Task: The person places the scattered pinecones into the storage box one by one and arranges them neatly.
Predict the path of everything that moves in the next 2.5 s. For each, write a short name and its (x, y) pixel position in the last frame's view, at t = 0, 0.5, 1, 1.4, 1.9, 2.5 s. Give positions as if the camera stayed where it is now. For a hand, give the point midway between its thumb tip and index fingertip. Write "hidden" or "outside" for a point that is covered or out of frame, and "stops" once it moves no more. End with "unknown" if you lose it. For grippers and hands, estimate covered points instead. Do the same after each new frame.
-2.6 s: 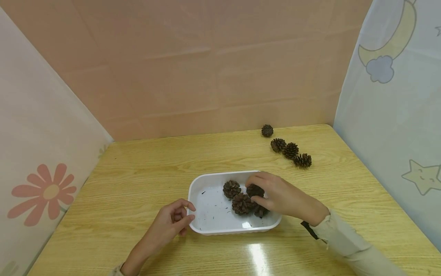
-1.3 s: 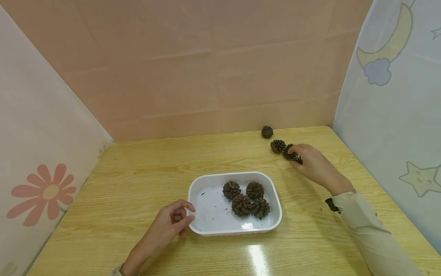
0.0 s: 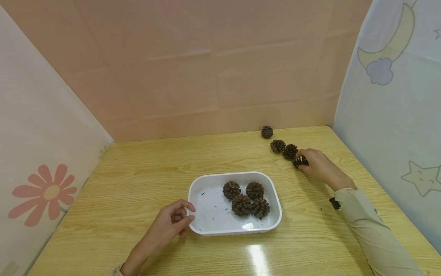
elongated brown pinecone: (301, 161) (300, 161) (295, 159) (288, 159) (275, 161) (250, 170)
right hand: (302, 163) (302, 162) (296, 160) (289, 159) (276, 161) (252, 171)

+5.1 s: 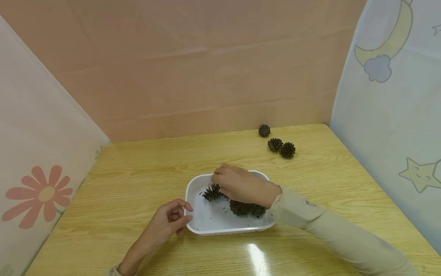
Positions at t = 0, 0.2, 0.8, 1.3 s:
right hand: (220, 189) (225, 182) (244, 169) (263, 157)

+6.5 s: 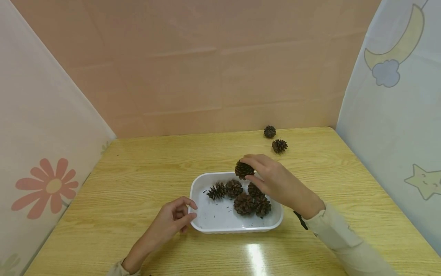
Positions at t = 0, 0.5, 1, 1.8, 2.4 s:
round dark pinecone: (245, 169) (232, 187) (226, 199) (224, 206) (223, 207)
right hand: (247, 171) (234, 190) (228, 201) (226, 208) (226, 208)

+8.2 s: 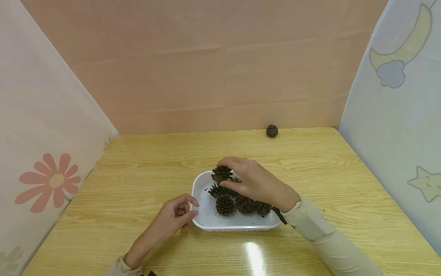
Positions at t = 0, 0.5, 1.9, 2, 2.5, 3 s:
open-scaled brown pinecone: hidden (212, 184) (212, 216) stops

